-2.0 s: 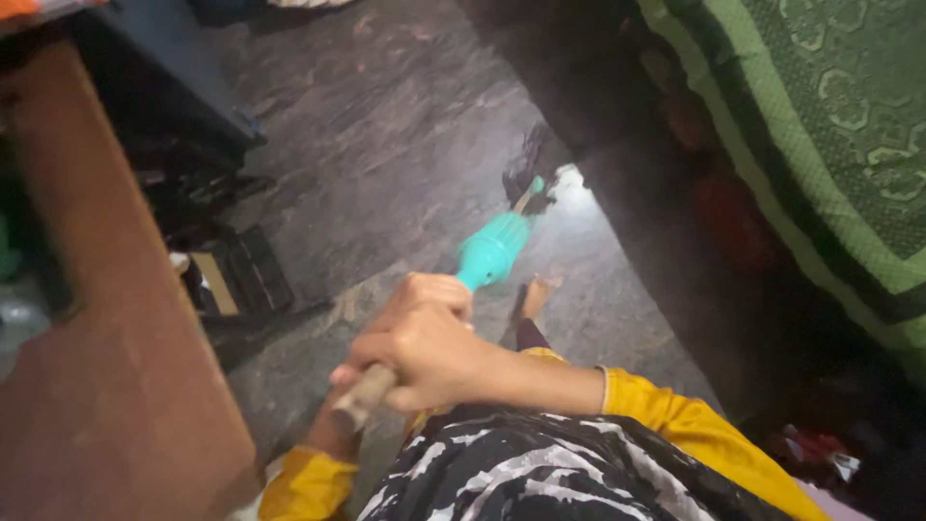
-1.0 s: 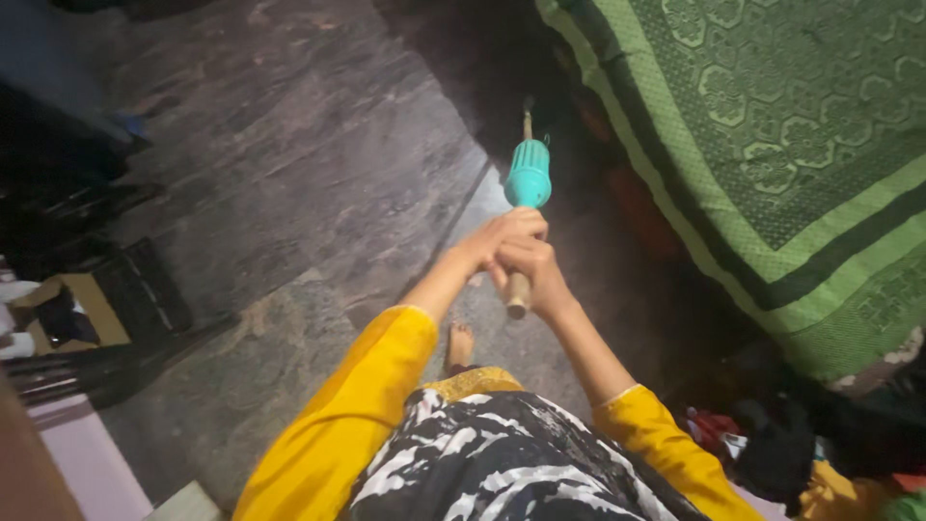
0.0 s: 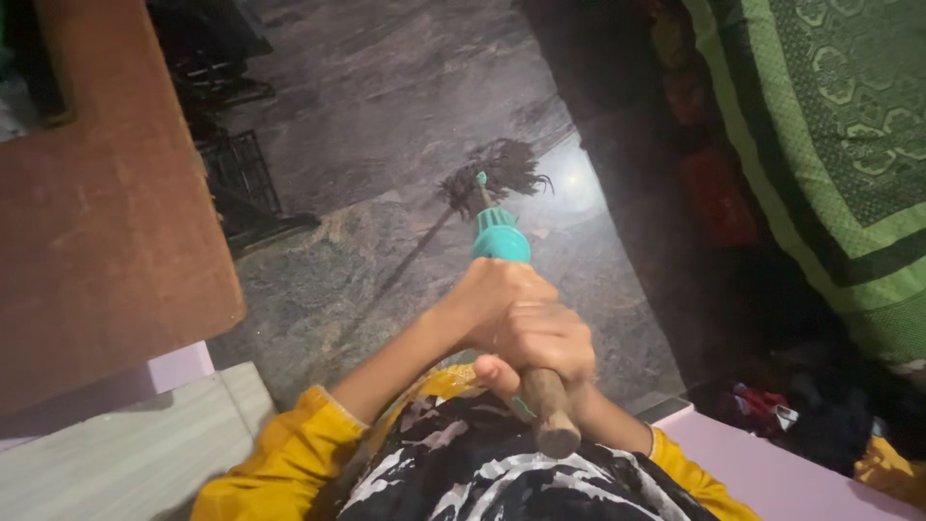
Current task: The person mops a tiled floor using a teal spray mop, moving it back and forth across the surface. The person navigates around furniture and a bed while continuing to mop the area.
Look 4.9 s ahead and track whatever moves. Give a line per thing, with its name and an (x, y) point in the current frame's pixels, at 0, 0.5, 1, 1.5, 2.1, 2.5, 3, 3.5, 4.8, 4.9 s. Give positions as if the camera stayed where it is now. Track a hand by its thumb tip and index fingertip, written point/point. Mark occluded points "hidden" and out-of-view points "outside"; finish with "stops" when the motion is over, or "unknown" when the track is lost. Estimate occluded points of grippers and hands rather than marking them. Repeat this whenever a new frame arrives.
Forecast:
teal string mop: (501, 243) (497, 172) (503, 119) (508, 253) (510, 314) (462, 222) (429, 198) (492, 364) (359, 208) (367, 222)
left hand: (543, 328)/(531, 320) (535, 253)/(534, 250) (532, 202)/(533, 186) (573, 331)/(576, 312) (637, 378)/(623, 356) (556, 287)/(549, 278) (493, 256)/(483, 250) (629, 433)/(619, 416) (460, 235)/(449, 234) (465, 247)/(454, 244)
right hand: (476, 361)/(511, 368) (498, 270)/(514, 280) (494, 212)/(515, 209) (528, 380)/(554, 374) (663, 444)/(651, 431) (527, 300)/(532, 306) (459, 273)/(473, 277) (656, 511)/(637, 498) (436, 238)/(449, 247) (441, 262)/(451, 268)

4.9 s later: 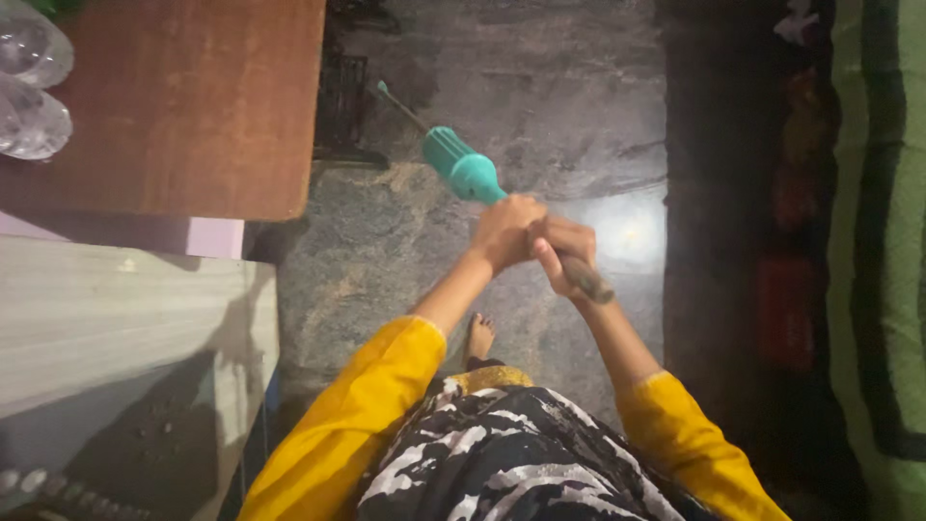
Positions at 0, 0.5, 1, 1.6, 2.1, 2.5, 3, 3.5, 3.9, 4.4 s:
teal string mop: (467, 171) (525, 310) (566, 294) (557, 148) (590, 258) (629, 367) (633, 254) (616, 141) (628, 181) (648, 300)
left hand: (546, 232)/(535, 225) (621, 405)/(607, 382) (636, 389)/(616, 383) (584, 222)/(567, 215) (637, 338)/(619, 332) (661, 484)/(672, 468) (651, 348)/(641, 333) (600, 213)/(606, 194) (618, 259)/(615, 244) (606, 380)/(614, 366)
right hand: (536, 238)/(539, 247) (602, 427)/(605, 441) (646, 456)/(642, 474) (540, 253)/(556, 258) (616, 369)/(628, 396) outside (654, 373)/(657, 383) (562, 227)/(565, 215) (584, 265)/(594, 271) (572, 393)/(604, 402)

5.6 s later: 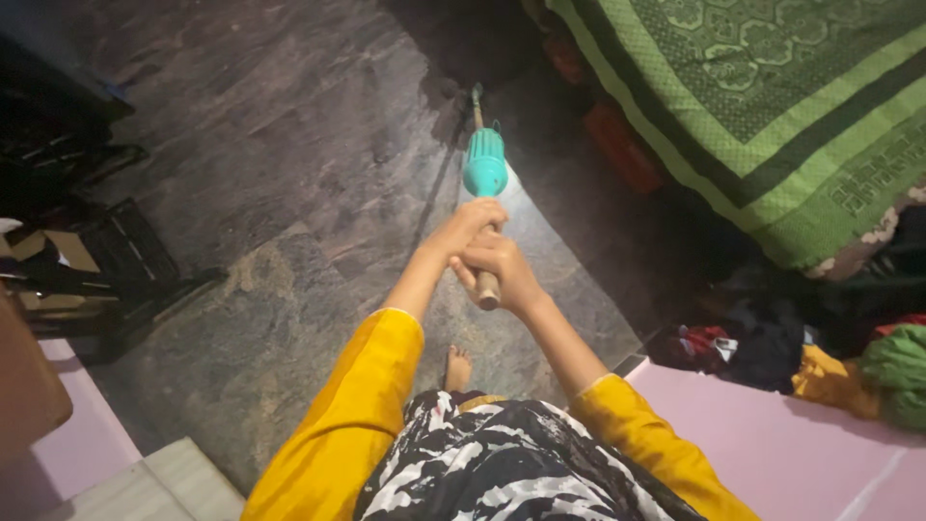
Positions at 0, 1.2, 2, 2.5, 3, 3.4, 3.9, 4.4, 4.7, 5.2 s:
teal string mop: (485, 168) (457, 340) (561, 176) (512, 296) (469, 419) (513, 347) (630, 275) (569, 394) outside (534, 509)
left hand: (496, 236)/(497, 224) (462, 408)/(450, 400) (557, 258)/(559, 245) (510, 381)/(504, 361) (466, 480)/(472, 463) (490, 412)/(487, 401) (621, 349)/(635, 324) (572, 441)/(576, 429) outside outside
right hand: (455, 262)/(473, 270) (360, 503)/(407, 503) (533, 271)/(548, 284) (440, 420)/(461, 430) outside (386, 490)/(426, 500) (604, 338)/(615, 361) outside/(558, 518) outside outside

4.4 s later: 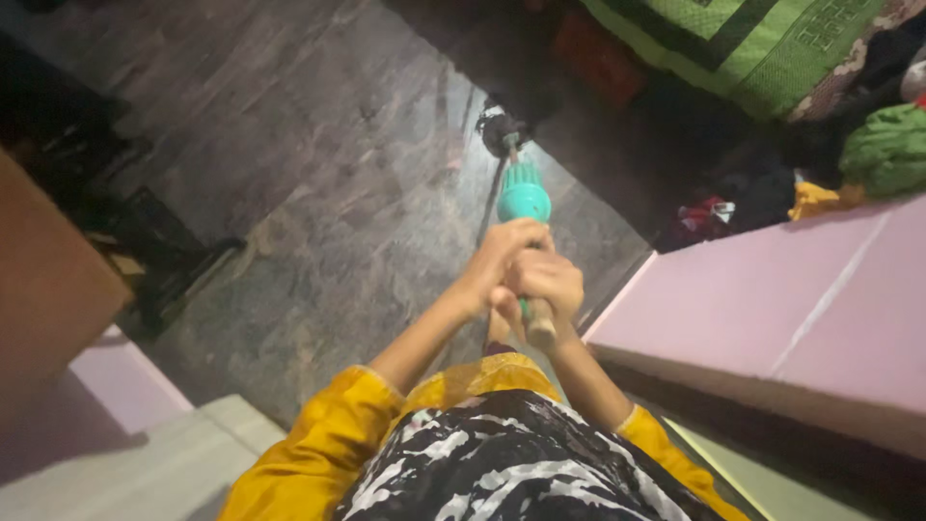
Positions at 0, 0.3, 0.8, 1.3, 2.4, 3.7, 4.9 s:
teal string mop: (524, 200) (502, 320) (504, 309) (433, 142) (532, 340) (415, 280) (326, 243)
left hand: (540, 259)/(545, 252) (553, 367)/(574, 358) (589, 379)/(614, 365) (503, 187)/(506, 175) (698, 429)/(707, 396) (530, 322)/(521, 295) (420, 268)/(413, 257)
right hand: (490, 290)/(519, 297) outside/(608, 507) outside/(694, 489) (526, 183)/(516, 189) (780, 504)/(748, 466) (557, 320)/(554, 340) (428, 259)/(418, 267)

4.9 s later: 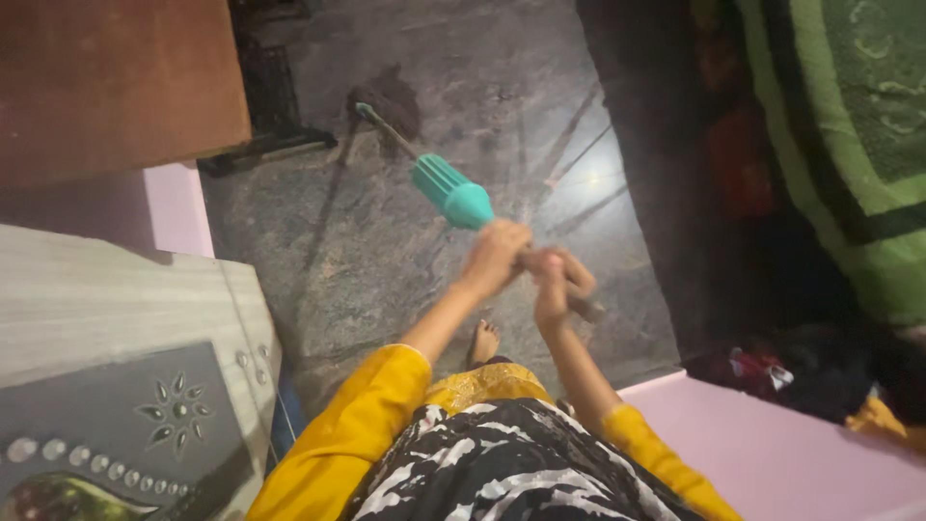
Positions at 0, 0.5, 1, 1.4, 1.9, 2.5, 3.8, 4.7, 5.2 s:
teal string mop: (457, 197) (499, 241) (598, 367) (685, 383) (659, 274) (670, 318) (740, 304) (748, 468) (763, 497)
left hand: (523, 260)/(525, 247) (559, 313)/(556, 297) (628, 465)/(651, 453) (762, 516)/(779, 506) (696, 379)/(720, 370) (663, 403)/(667, 399) (741, 408)/(745, 397) outside outside
right hand: (554, 256)/(537, 259) (548, 346)/(569, 357) outside outside (781, 432)/(754, 405) (687, 463)/(706, 482) (798, 440)/(784, 423) outside outside

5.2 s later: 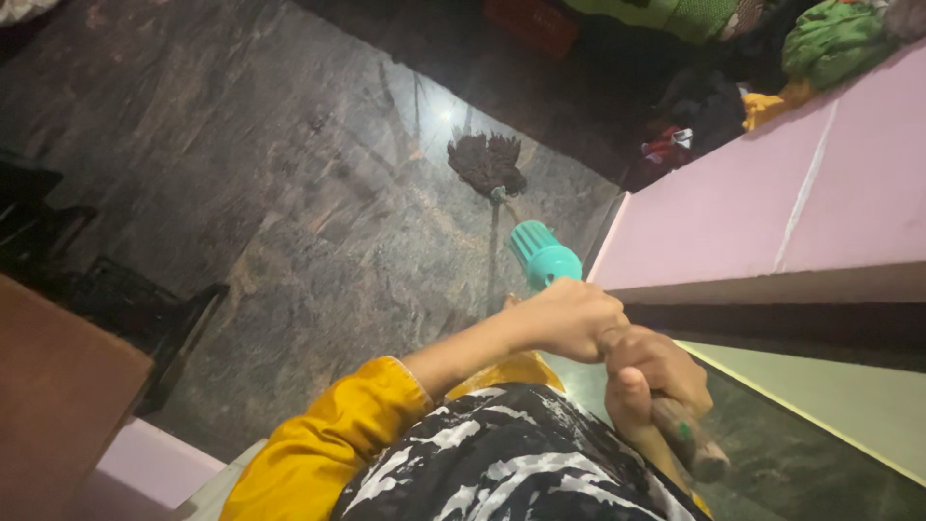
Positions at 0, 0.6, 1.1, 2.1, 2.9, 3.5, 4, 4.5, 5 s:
teal string mop: (548, 260) (542, 147) (545, 164) (622, 279) (621, 202) (453, 270) (243, 289) (189, 296) (198, 265)
left hand: (614, 351)/(606, 342) (581, 236)/(568, 232) (575, 240)/(572, 235) (679, 378)/(672, 369) (610, 282)/(609, 279) (532, 334)/(525, 320) (377, 304)/(377, 296) (341, 261)/(340, 278) (282, 241)/(277, 245)
right hand: (631, 370)/(628, 382) (552, 239)/(567, 250) (562, 244)/(582, 261) (728, 426)/(722, 425) (576, 302)/(595, 311) (474, 426)/(504, 393) (298, 424)/(328, 382) (235, 329)/(287, 315) (268, 247)/(275, 251)

